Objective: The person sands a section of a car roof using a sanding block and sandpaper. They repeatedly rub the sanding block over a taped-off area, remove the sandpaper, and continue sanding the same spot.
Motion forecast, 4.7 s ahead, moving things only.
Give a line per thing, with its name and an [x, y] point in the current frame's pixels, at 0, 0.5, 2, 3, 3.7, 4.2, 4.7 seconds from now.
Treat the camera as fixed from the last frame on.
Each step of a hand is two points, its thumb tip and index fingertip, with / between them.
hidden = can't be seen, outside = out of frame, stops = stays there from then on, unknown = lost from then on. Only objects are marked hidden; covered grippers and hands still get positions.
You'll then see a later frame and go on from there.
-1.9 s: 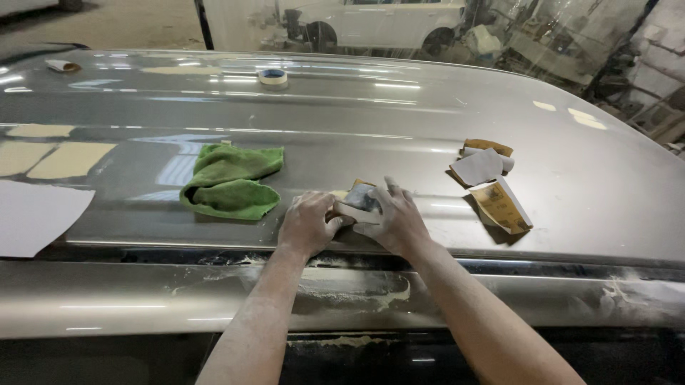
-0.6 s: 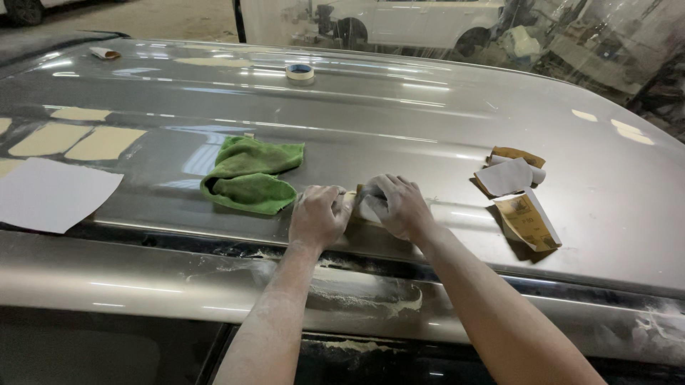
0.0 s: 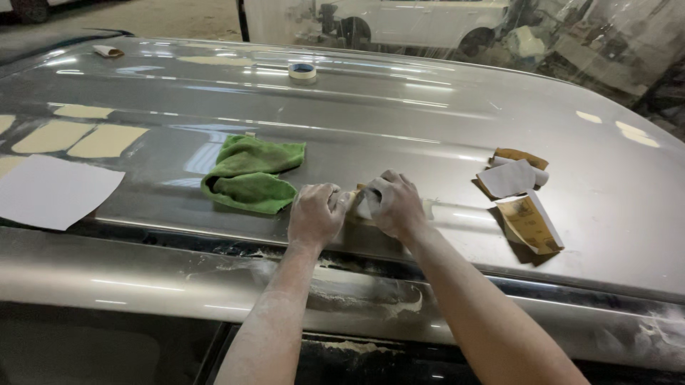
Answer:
sanding block wrapped in sandpaper: [370, 203] [372, 202] [359, 188] [365, 189] [377, 206] [393, 211] [405, 216]
left hand: [346, 194]/[337, 195] [347, 194]/[338, 196] [316, 199]/[315, 204] [360, 209]/[359, 171] [368, 219]/[364, 185] [364, 217]/[374, 187] [376, 221]/[388, 187]
right hand: [363, 186]/[364, 187] [355, 178]/[360, 185] [350, 170]/[354, 174] [350, 193]/[360, 184] [387, 232]/[382, 200] [395, 226]/[392, 197] [408, 225]/[408, 195]

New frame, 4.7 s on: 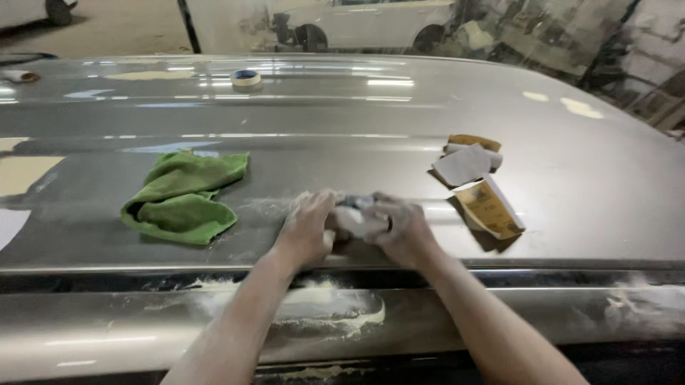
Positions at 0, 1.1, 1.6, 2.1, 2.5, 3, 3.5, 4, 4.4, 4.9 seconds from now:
sanding block wrapped in sandpaper: [360, 217] [342, 209] [333, 222] [327, 208] [334, 210] [339, 192] [346, 198] [355, 221] [417, 166] [392, 177]
left hand: [330, 226]/[337, 188] [317, 227]/[317, 192] [302, 234]/[311, 202] [297, 221]/[301, 189] [306, 224]/[313, 190] [318, 210]/[321, 179] [324, 214]/[331, 183] [333, 241]/[335, 204] [351, 238]/[304, 194] [423, 263]/[383, 213]
right hand: [364, 226]/[360, 194] [348, 226]/[345, 195] [340, 235]/[333, 202] [330, 227]/[326, 193] [341, 227]/[331, 198] [350, 218]/[343, 193] [354, 221]/[352, 191] [367, 239]/[360, 205] [416, 183]/[419, 161] [400, 196]/[401, 173]

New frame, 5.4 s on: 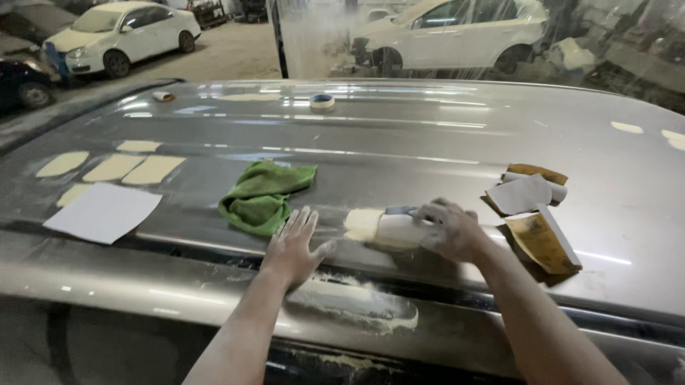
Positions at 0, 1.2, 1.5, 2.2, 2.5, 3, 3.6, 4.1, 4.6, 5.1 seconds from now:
sanding block wrapped in sandpaper: [407, 226] [387, 214] [377, 216] [378, 229] [377, 214] [392, 229] [403, 203] [407, 205] [401, 222] [393, 230]
left hand: [332, 244]/[312, 210] [325, 228]/[312, 203] stops
right hand: [415, 246]/[415, 217] [381, 199]/[381, 205] [371, 199]/[373, 205] [369, 202]/[369, 209] [376, 196]/[380, 205] [389, 205]/[391, 209] [399, 195]/[409, 200] [405, 196]/[412, 201] [395, 202]/[404, 209] [386, 206]/[390, 213]

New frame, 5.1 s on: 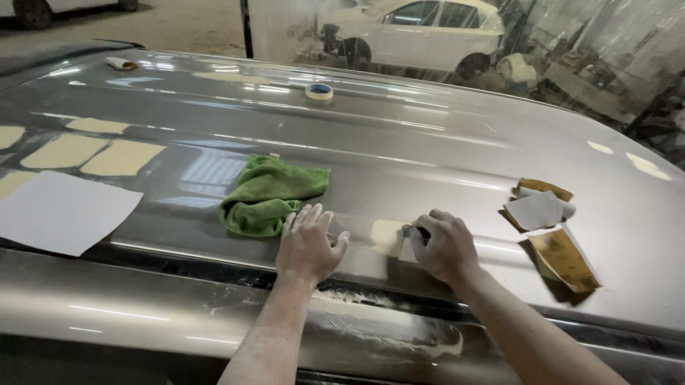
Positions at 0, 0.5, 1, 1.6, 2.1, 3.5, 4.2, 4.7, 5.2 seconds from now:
sanding block wrapped in sandpaper: [418, 243] [408, 232] [404, 215] [415, 241] [416, 229] [429, 218] [404, 215] [395, 209] [388, 226]
right hand: [414, 218]/[415, 225] [406, 211]/[407, 222] [407, 205]/[408, 212] [410, 212]/[407, 219] [418, 211]/[415, 216] [428, 207]/[435, 210] [401, 205]/[407, 210] [394, 201]/[401, 213] [385, 205]/[389, 211]

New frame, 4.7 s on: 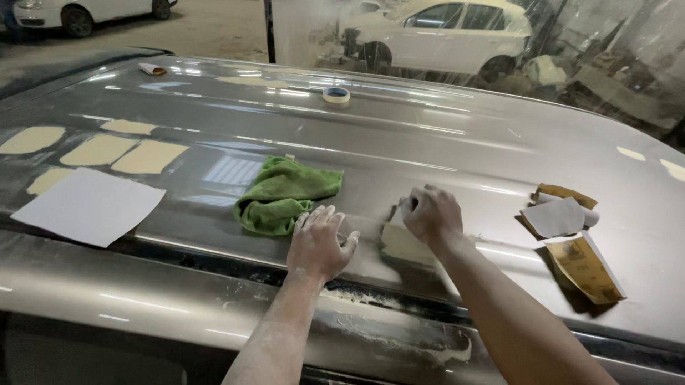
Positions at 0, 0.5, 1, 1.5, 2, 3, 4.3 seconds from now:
sanding block wrapped in sandpaper: [410, 214] [402, 231] [398, 231] [390, 214] [390, 214] [411, 235] [473, 246]
right hand: [408, 205]/[415, 218] [399, 210]/[404, 215] [390, 208]/[394, 214] [388, 208]/[394, 214] [391, 206]/[398, 214] [402, 212]/[407, 216] [468, 226]/[460, 230]

